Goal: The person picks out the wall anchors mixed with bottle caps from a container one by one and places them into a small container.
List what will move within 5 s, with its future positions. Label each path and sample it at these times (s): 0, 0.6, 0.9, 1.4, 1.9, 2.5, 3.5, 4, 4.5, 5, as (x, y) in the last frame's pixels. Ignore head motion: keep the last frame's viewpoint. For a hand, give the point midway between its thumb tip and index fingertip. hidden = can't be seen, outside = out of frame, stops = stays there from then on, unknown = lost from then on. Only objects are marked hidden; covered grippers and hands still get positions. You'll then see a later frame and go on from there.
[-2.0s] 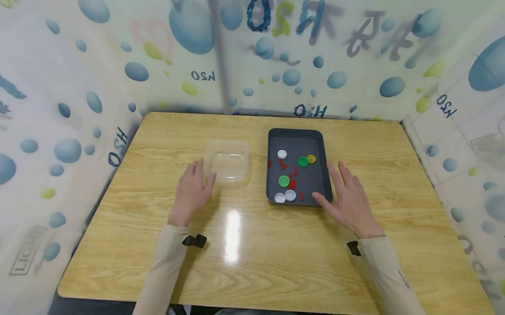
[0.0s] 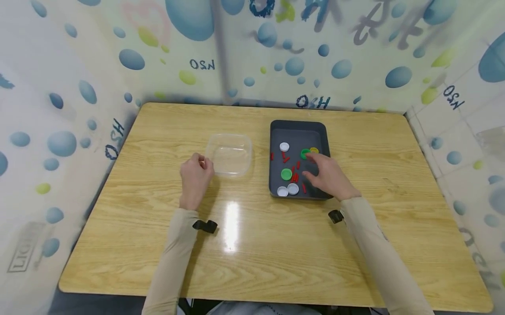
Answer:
red wall anchor: (298, 165) (298, 165) (298, 165) (298, 165) (297, 161) (257, 152) (231, 154) (241, 167) stops
right hand: (300, 165) (294, 164) (292, 165) (293, 165) (289, 162) (250, 153) (224, 156) (229, 155) (247, 149) (268, 148)

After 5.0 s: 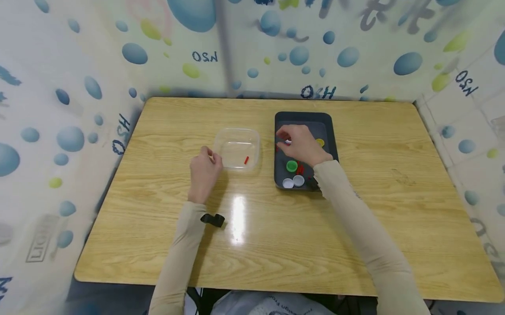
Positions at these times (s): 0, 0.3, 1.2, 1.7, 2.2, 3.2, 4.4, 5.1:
red wall anchor: (291, 151) (291, 151) (291, 151) (291, 151) (291, 151) (291, 148) (269, 132) (244, 134)
right hand: (273, 141) (284, 144) (286, 147) (285, 153) (285, 153) (287, 149) (262, 135) (238, 136)

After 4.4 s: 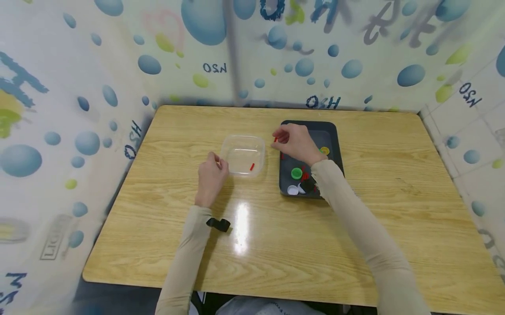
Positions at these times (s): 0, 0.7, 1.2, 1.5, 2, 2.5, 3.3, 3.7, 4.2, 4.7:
red wall anchor: (275, 139) (251, 140) (244, 149) (244, 165) stops
red wall anchor: (293, 154) (293, 154) (293, 154) (293, 154) (293, 154) (293, 154) (293, 154) (293, 154) (290, 149) (274, 143)
right hand: (269, 141) (245, 142) (237, 150) (239, 150) (269, 142) (283, 144) (287, 153) (288, 153) (286, 150) (269, 144)

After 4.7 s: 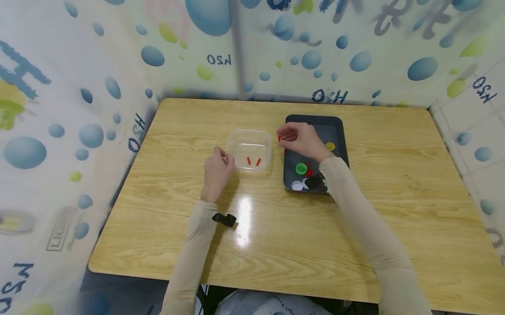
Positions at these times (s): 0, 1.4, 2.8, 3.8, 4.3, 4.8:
red wall anchor: (279, 138) (253, 157) stops
red wall anchor: (286, 151) (286, 151) (286, 151) (288, 150) (294, 142) (285, 138)
right hand: (274, 139) (247, 148) (285, 149) (284, 151) (290, 145) (281, 139)

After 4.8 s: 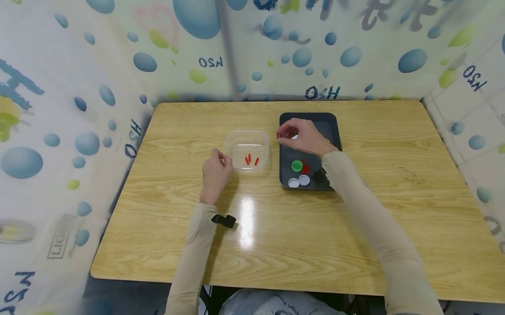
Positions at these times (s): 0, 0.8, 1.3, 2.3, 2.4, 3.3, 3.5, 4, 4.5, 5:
red wall anchor: (278, 136) (254, 140) (246, 141) (255, 156) stops
red wall anchor: hidden hidden hidden hidden hidden (305, 163) (305, 163) (302, 159) (300, 149) (287, 144)
right hand: (274, 138) (250, 142) (242, 144) (266, 139) (275, 140) (299, 154) (298, 158) (296, 159) (295, 151) (281, 145)

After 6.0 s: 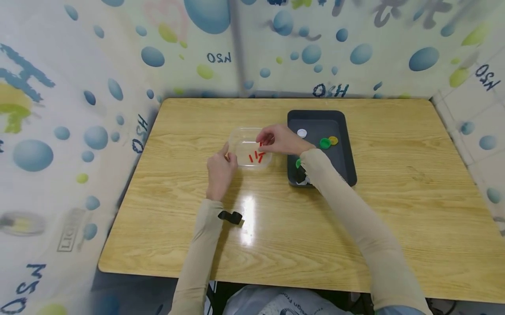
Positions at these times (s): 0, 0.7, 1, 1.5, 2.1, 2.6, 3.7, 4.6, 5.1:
red wall anchor: (260, 144) (253, 161) stops
red wall anchor: (315, 167) (315, 167) (315, 167) (315, 167) (315, 167) (316, 166) (315, 154) (280, 142) (263, 145)
right hand: (255, 146) (250, 148) (263, 146) (297, 148) (308, 159) (312, 163) (309, 155) (273, 145) (257, 146)

